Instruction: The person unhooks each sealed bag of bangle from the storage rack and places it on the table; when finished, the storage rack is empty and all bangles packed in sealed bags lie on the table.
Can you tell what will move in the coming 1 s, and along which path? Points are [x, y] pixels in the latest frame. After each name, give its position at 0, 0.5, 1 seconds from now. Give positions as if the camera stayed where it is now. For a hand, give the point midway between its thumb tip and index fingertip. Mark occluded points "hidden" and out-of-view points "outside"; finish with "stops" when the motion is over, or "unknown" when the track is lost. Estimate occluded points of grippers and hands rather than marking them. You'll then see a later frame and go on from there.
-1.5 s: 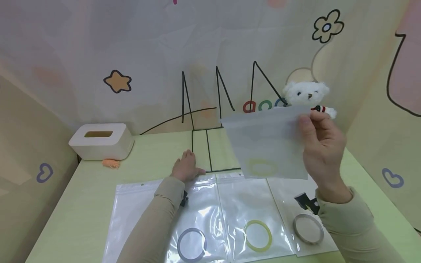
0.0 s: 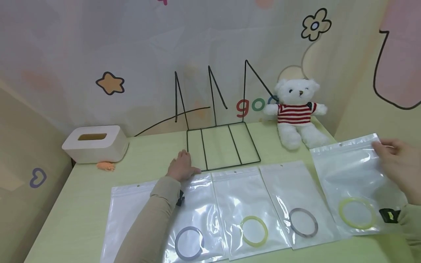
clear sealed bag with yellow bangle: [354, 186] [343, 192] [342, 194]
right hand: [368, 142] [354, 148] [353, 152]

